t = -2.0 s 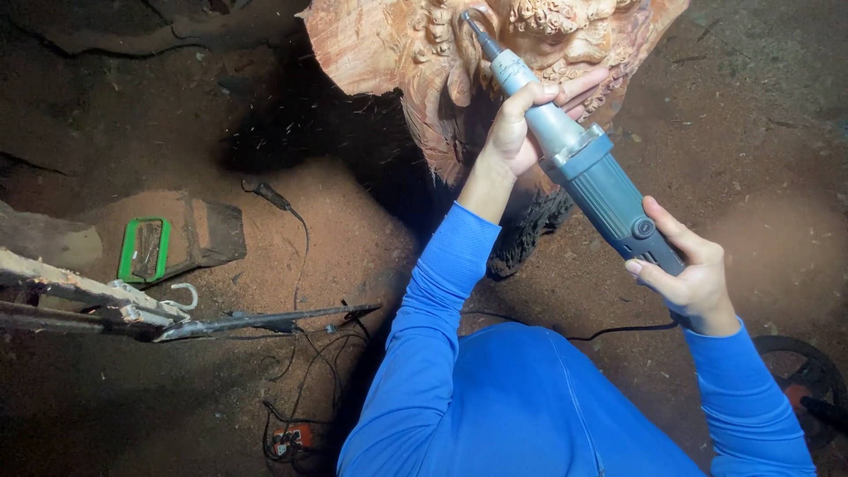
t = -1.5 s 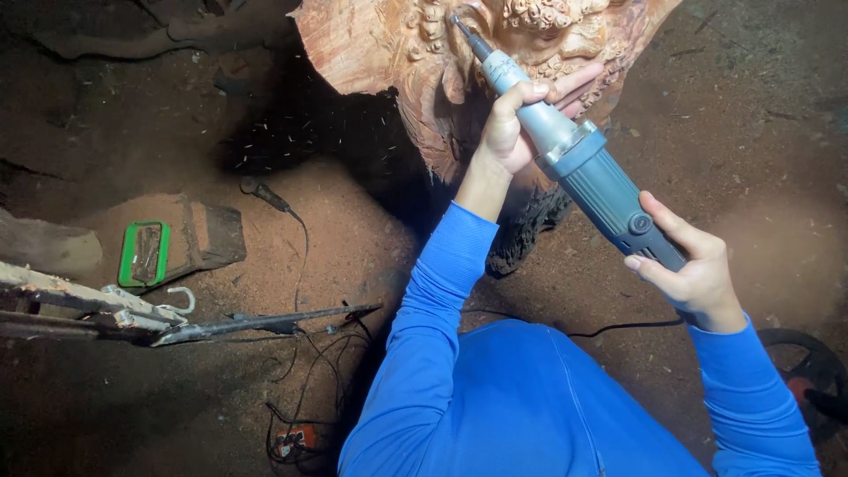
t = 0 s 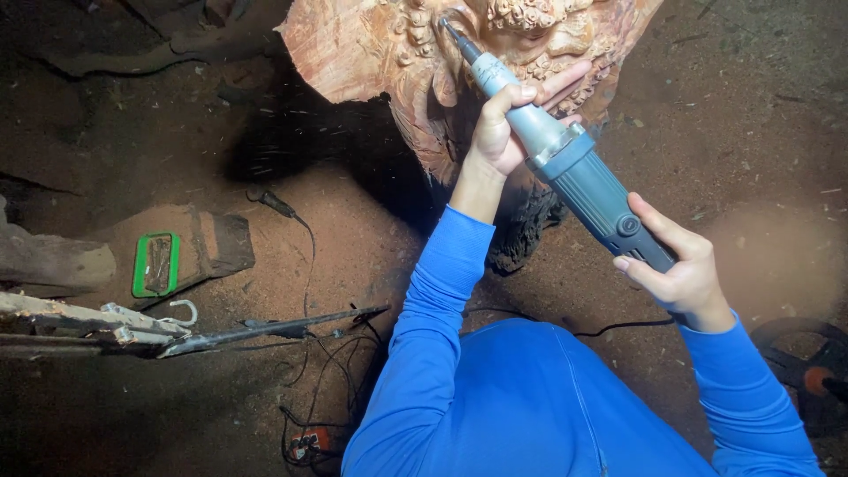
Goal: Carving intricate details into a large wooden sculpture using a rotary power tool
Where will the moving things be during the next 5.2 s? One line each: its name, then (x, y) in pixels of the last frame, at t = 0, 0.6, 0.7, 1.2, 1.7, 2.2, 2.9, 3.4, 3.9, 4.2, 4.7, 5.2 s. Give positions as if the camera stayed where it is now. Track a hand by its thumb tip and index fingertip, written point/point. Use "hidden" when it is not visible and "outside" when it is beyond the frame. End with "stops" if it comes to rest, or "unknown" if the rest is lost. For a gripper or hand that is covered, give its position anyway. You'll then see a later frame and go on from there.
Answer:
teal and silver rotary die grinder: (567, 156) (566, 159) (568, 157) (561, 228) (558, 258) (576, 320) (643, 254) (543, 174) (532, 175) (532, 175) (533, 175) (539, 179)
left hand: (536, 91)/(534, 105) (540, 92)/(542, 104) (539, 89)/(539, 103) (532, 172)/(538, 158) (528, 210)/(531, 199) (531, 272)/(534, 260) (584, 193)/(613, 167) (488, 101)/(492, 100) (506, 101)/(509, 115) (502, 103)/(508, 118) (506, 103)/(511, 118) (509, 107)/(513, 120)
right hand: (620, 262)/(635, 201) (613, 263)/(631, 204) (617, 263)/(633, 202) (622, 328)/(612, 320) (568, 465)/(545, 471) (658, 381)/(617, 309) (763, 359)/(723, 270) (629, 301)/(622, 220) (584, 303)/(587, 228) (586, 303)/(588, 228) (590, 303)/(592, 229) (599, 304)/(601, 228)

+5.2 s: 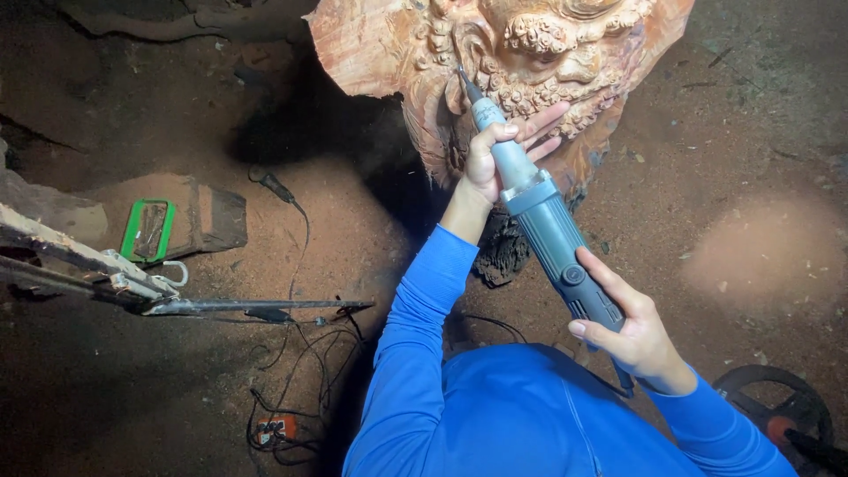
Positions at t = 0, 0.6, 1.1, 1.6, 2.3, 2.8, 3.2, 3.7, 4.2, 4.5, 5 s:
teal and silver rotary die grinder: (533, 199) (531, 200) (533, 193) (573, 285) (633, 329) (604, 402) (585, 460) outside outside outside (586, 473)
left hand: (514, 127)/(516, 140) (514, 130)/(518, 142) (518, 122)/(521, 134) (546, 231)/(560, 216) (591, 289)/(599, 276) (554, 369)/(562, 359) (531, 425)/(539, 416) (521, 453)/(527, 443) (517, 451)/(523, 442) (514, 448)/(519, 441) (524, 432)/(529, 427)
right hand: (573, 325)/(584, 253) (569, 332)/(579, 262) (568, 317)/(581, 252) (626, 363)/(614, 294) (713, 385)/(665, 322) (695, 456)/(640, 385) outside/(624, 440) outside/(618, 461) outside/(616, 460) outside/(616, 461) outside/(631, 456)

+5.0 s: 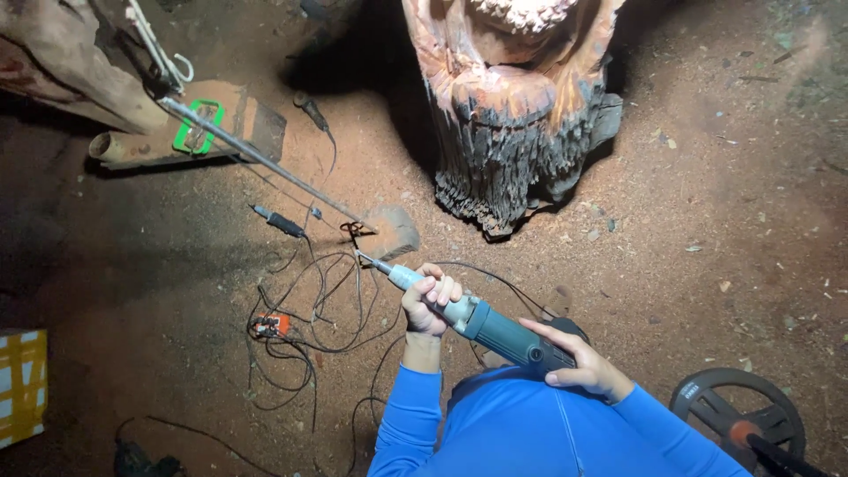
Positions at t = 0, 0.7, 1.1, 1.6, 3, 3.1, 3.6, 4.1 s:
teal and silver rotary die grinder: (474, 319) (639, 202) (636, 127) (611, 105) stops
left hand: (433, 281)/(439, 276) (626, 141)/(630, 129) (638, 48)/(639, 43) (611, 23)/(590, 15) (609, 19)/(592, 13) (610, 19)/(593, 14) (607, 17)/(589, 15) (610, 16)/(595, 11)
right hand: (547, 377)/(520, 321) (680, 279)/(643, 219) (655, 203)/(676, 132) (633, 174)/(648, 114) stops

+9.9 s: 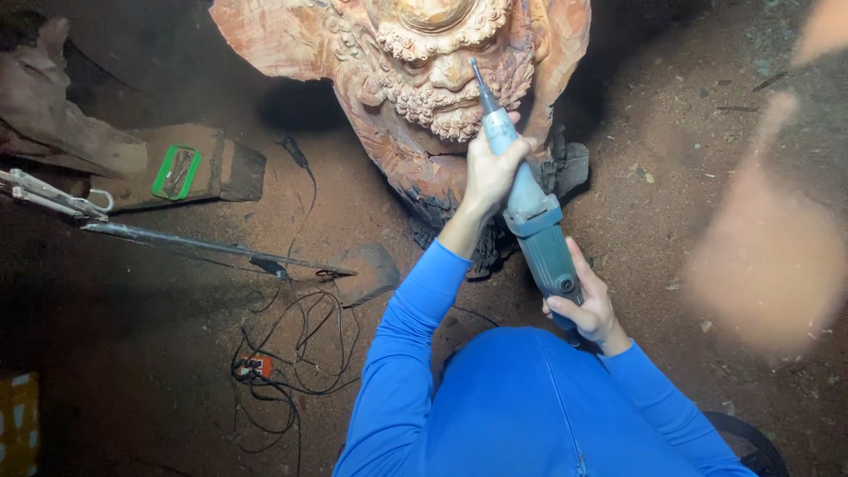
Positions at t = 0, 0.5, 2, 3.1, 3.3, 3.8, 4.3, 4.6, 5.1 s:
teal and silver rotary die grinder: (535, 220) (536, 213) (599, 266) (557, 273) (504, 251) (466, 228) (466, 224) (471, 235) (562, 251)
left hand: (537, 144)/(522, 117) (538, 132)/(527, 121) (620, 193)/(625, 180) (567, 208)/(570, 202) (519, 187)/(522, 169) (483, 153)/(479, 155) (482, 150)/(478, 154) (484, 159)/(484, 159) (591, 181)/(600, 169)
right hand: (551, 300)/(568, 240) (556, 293)/(571, 234) (601, 336)/(596, 305) (559, 340)/(557, 304) (508, 321)/(521, 269) (460, 303)/(483, 251) (464, 304)/(480, 252) (468, 308)/(487, 256) (555, 325)/(553, 291)

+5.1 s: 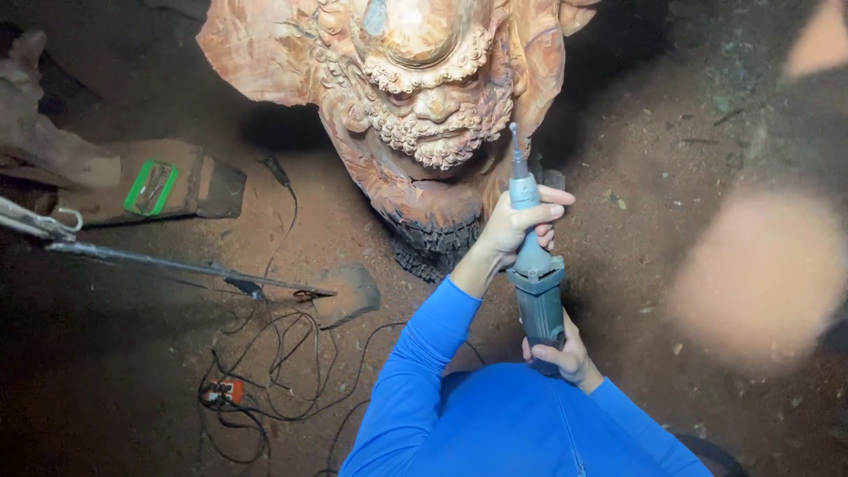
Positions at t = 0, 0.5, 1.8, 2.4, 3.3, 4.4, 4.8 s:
teal and silver rotary die grinder: (537, 278) (582, 271) (594, 160) (592, 162) (596, 166) (624, 141) (626, 138)
left hand: (562, 212)/(570, 200) (595, 201)/(600, 193) (572, 80)/(577, 56) (571, 86)/(576, 57) (570, 91)/(566, 93) (579, 75)/(575, 55) (579, 75)/(575, 55)
right hand: (532, 350)/(529, 316) (585, 343)/(567, 312) (648, 256)/(661, 193) (641, 259)/(659, 196) (649, 260)/(661, 199) (711, 221)/(702, 156) (714, 208)/(702, 148)

